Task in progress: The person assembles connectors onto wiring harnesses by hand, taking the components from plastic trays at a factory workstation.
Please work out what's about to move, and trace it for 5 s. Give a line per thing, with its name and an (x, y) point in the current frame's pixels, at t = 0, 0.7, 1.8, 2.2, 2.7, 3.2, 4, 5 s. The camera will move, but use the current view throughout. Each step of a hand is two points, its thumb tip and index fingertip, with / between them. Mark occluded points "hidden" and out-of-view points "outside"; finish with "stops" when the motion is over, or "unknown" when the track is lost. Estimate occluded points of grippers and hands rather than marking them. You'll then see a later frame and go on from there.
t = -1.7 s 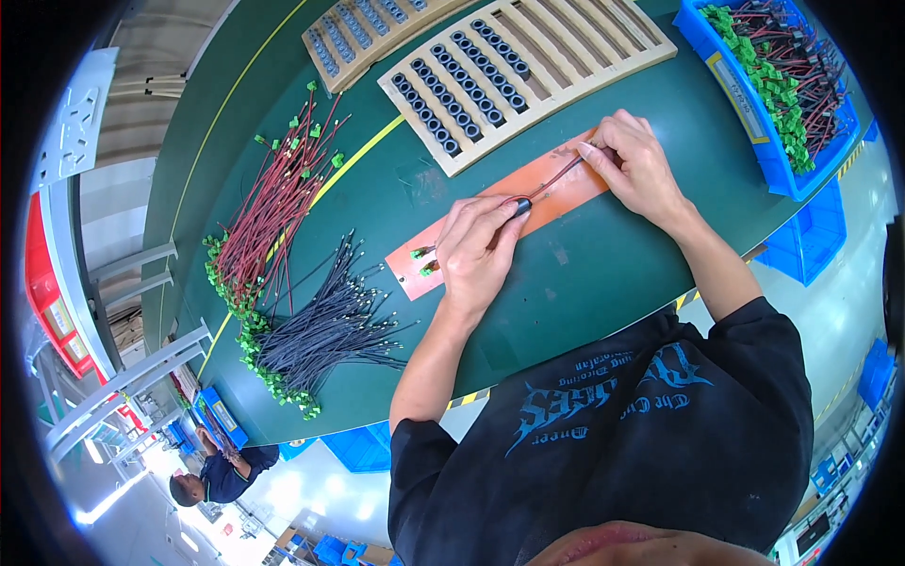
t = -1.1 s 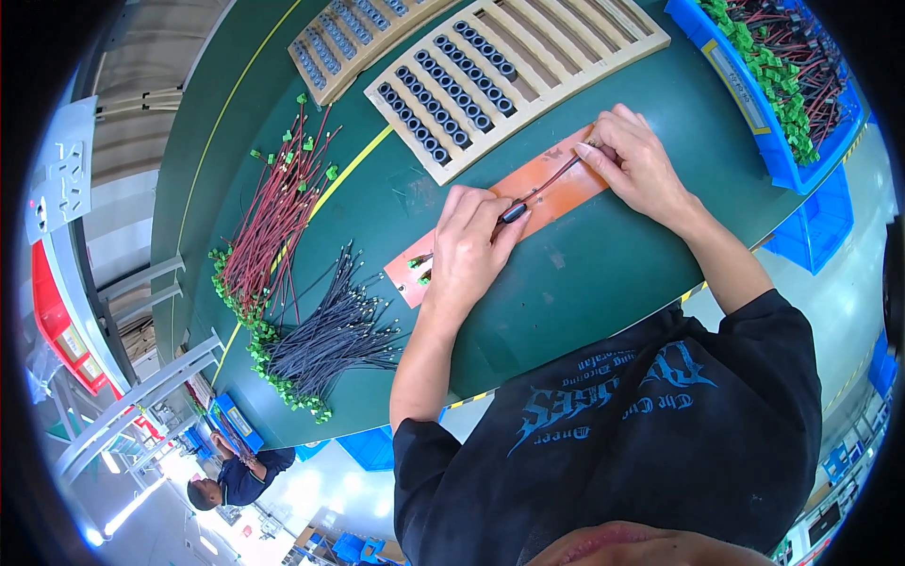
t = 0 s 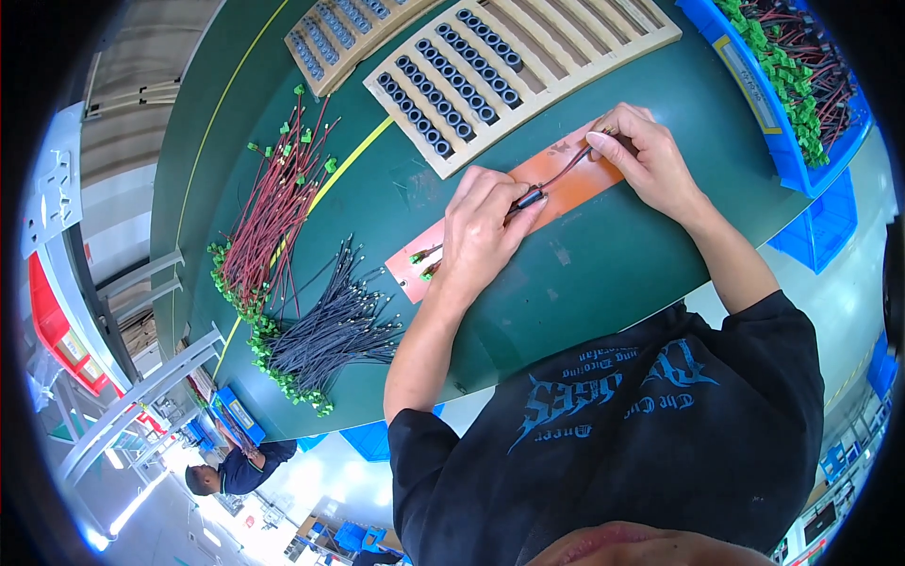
red and black wire harness with ferrite core: (529, 198) (531, 193) (510, 209) (515, 206) (517, 199) (522, 190) (535, 190) (522, 189)
left hand: (540, 203)/(527, 190) (482, 243)/(459, 208) (405, 276)/(400, 272) (427, 265)/(417, 259) (427, 250)/(421, 238) (515, 198)/(505, 184) (529, 210)/(516, 189) (519, 202)/(513, 169)
right hand: (591, 139)/(601, 142) (585, 145)/(592, 109) (536, 204)/(543, 184) (540, 200)/(545, 182) (541, 194)/(542, 178) (535, 198)/(546, 175) (588, 160)/(589, 149) (576, 137)/(587, 63)

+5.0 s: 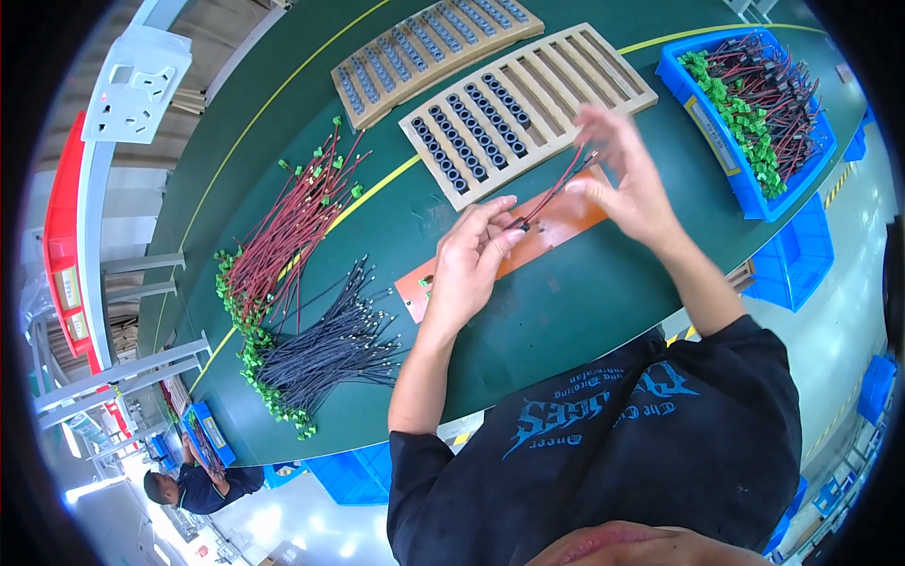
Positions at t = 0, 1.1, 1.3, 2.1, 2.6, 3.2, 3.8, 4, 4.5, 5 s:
red and black wire harness with ferrite core: (519, 225) (530, 271) (764, 135) hidden hidden hidden hidden hidden hidden hidden
red wire with green connector: hidden hidden hidden hidden hidden hidden (262, 204) (165, 250) (235, 279) (315, 307)
left hand: (516, 236)/(513, 208) (529, 285)/(511, 239) (514, 280)/(491, 250) (523, 274)/(519, 258) (534, 272)/(533, 257) (311, 251)/(313, 232) (235, 208)/(234, 205) (170, 251)/(170, 245) (235, 327)/(232, 322) (317, 319)/(315, 307)
right hand: (566, 177)/(578, 118) (546, 247)/(531, 258) (786, 103)/(755, 112) (773, 45)/(788, 42) (594, 80)/(591, 65) (547, 89)/(554, 81) (553, 80)/(557, 77) (549, 79)/(554, 75) (553, 75)/(557, 68) (550, 73)/(552, 65)

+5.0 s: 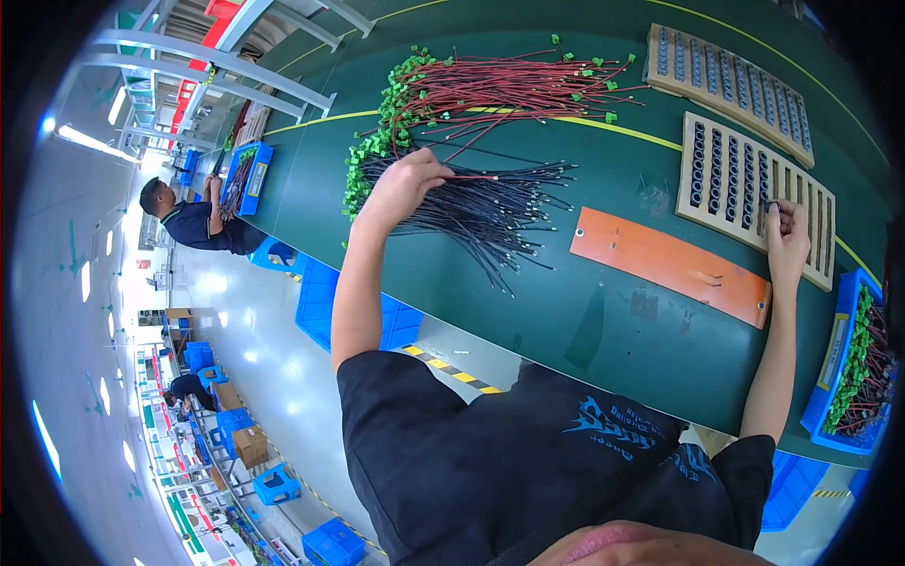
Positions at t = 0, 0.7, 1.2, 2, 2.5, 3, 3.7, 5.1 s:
red wire with green connector: (452, 175) (275, 133) (609, 181) (677, 262) (677, 283) (680, 277) (676, 276) (710, 287)
black wire with green connector: hidden (278, 141) (358, 171) (552, 263) (686, 284) (688, 277) (680, 275) (711, 285)
black cylindrical ferrite core: (771, 207) (771, 210) (770, 246) (724, 292) (734, 285) (732, 284) (760, 290) (683, 280)
left hand: (444, 186)/(452, 175) (252, 117)/(266, 117) (585, 173)/(585, 169) (675, 268)/(674, 263) (677, 291)/(677, 282) (676, 284)/(676, 277) (640, 281)/(641, 266) (577, 257)/(592, 239)
right hand: (773, 206)/(777, 202) (775, 210)/(777, 206) (778, 232)/(769, 215) (718, 282)/(732, 237) (758, 276)/(740, 271) (751, 277)/(752, 244) (780, 287)/(765, 254) (699, 273)/(677, 274)

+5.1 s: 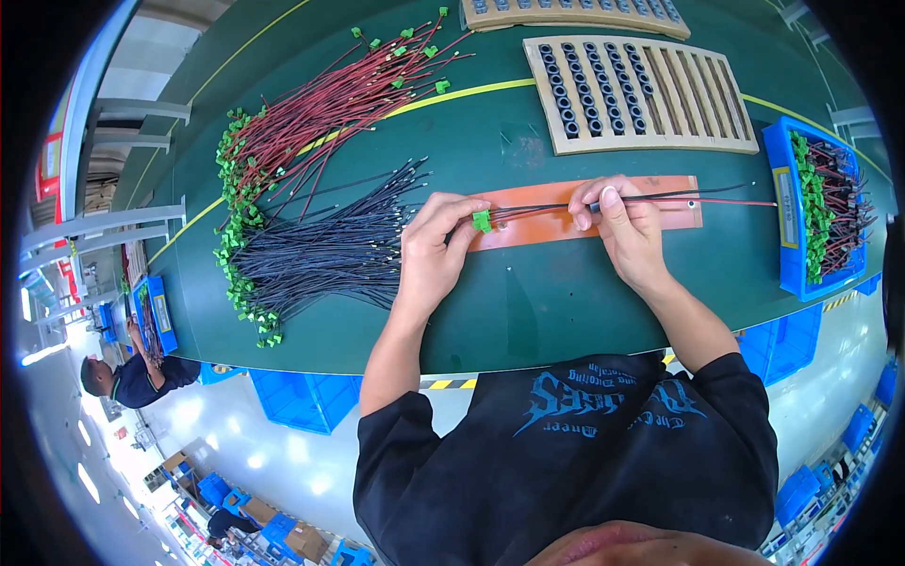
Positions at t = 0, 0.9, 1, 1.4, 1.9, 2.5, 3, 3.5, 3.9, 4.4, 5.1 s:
red wire with green connector: (629, 200) (631, 210) (633, 208) (632, 204) (632, 201) (624, 178) (572, 200) (586, 170) (567, 203) (608, 166) (609, 186)
black wire with green connector: (629, 197) (635, 208) (634, 207) (636, 203) (638, 201) (619, 185) (604, 181) (588, 177) (564, 200) (605, 171) (609, 186)
black cylindrical ferrite core: (597, 205) (597, 209) (596, 206) (594, 204) (594, 206) (575, 194) (567, 207) (564, 197) (575, 221) (617, 179) (620, 181)
left hand: (478, 230)/(485, 206) (475, 220)/(486, 201) (476, 221)/(488, 201) (479, 239)/(477, 211) (481, 237)/(485, 223) (487, 230)/(491, 217) (531, 193)/(556, 167) (525, 156)/(534, 139) (553, 170)/(557, 161) (579, 176)/(576, 163) (591, 190)/(589, 181)
right hand: (611, 192)/(588, 202) (591, 211)/(576, 196) (590, 209)/(575, 202) (587, 204)/(572, 202) (586, 203)/(572, 205) (569, 199)/(552, 187) (545, 202)/(548, 189) (554, 202)/(551, 199) (572, 220)/(573, 205) (627, 173)/(621, 166) (630, 176)/(633, 172)

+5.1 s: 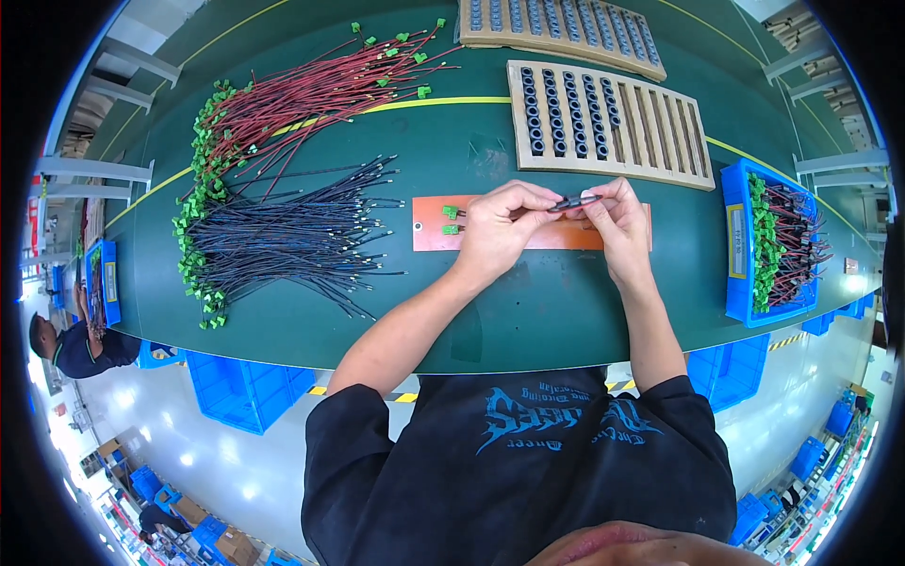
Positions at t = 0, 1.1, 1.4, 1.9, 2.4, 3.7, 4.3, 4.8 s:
red wire with green connector: (564, 205) (573, 215) (567, 215) (555, 214) (557, 223) (548, 242) (552, 242) (539, 225)
black wire with green connector: (564, 205) (573, 217) (568, 215) (558, 213) (560, 223) (550, 242) (552, 242) (539, 225)
black cylindrical ferrite core: (575, 202) (575, 211) (570, 212) (561, 213) (563, 224) (548, 242) (550, 243) (540, 225)
left hand: (546, 207)/(546, 198) (558, 216)/(554, 213) (555, 213)/(545, 215) (550, 223)/(542, 210) (561, 237)/(568, 206) (537, 258)/(544, 251) (541, 237)/(556, 236) (566, 229)/(563, 224)
right hand: (585, 198)/(589, 195) (582, 203)/(590, 202) (581, 204)/(582, 193) (620, 193)/(612, 193) (590, 213)/(587, 204) (591, 217)/(579, 217) (595, 220)/(581, 219) (600, 216)/(584, 208)

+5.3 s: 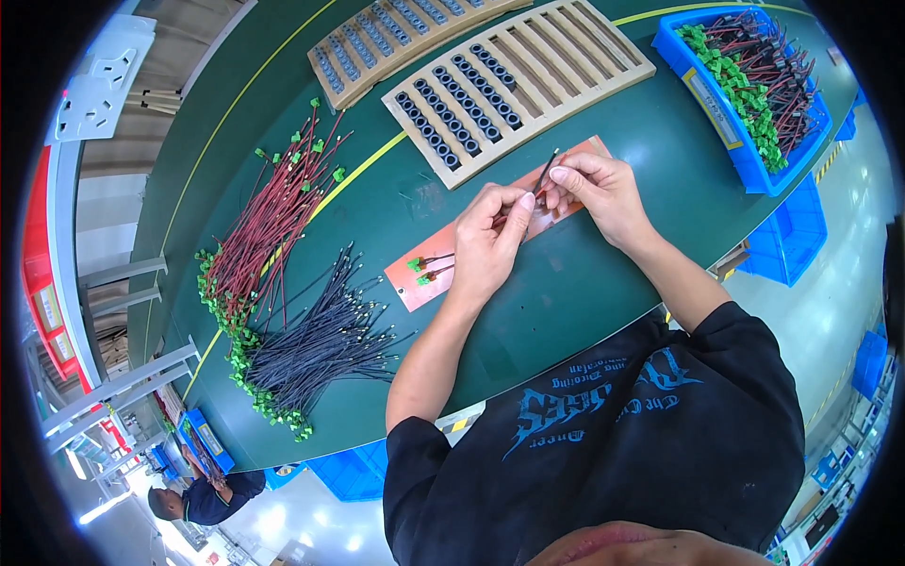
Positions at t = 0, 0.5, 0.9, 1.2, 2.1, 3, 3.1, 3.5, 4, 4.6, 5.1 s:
red wire with green connector: (503, 216) (505, 222) (513, 221) (517, 216) (525, 211) (517, 210) (514, 202) (515, 216) (652, 200) hidden hidden
black wire with green connector: (503, 216) (505, 222) (514, 220) (518, 215) (526, 209) (520, 208) (516, 199) (515, 216) (654, 199) hidden hidden
black cylindrical ferrite core: (505, 215) (506, 222) (516, 220) (520, 215) (526, 210) (521, 207) (517, 197) (512, 220) (654, 197) hidden hidden
left hand: (530, 203)/(528, 203) (531, 207)/(528, 204) (526, 228)/(514, 202) (524, 222)/(512, 209) (540, 185)/(530, 178) (550, 148)/(546, 153) (524, 162)/(525, 165) (511, 229)/(509, 209) (647, 231)/(637, 195) (593, 276)/(595, 255) (319, 308)/(314, 291)
right hand: (557, 169)/(541, 174) (553, 172)/(539, 178) (560, 180)/(561, 175) (569, 173)/(586, 177) (580, 158)/(594, 163) (578, 147)/(597, 157) (584, 139)/(598, 153) (583, 134)/(583, 151) (692, 157)/(671, 154) (681, 35)/(679, 22) (521, 56)/(532, 49)

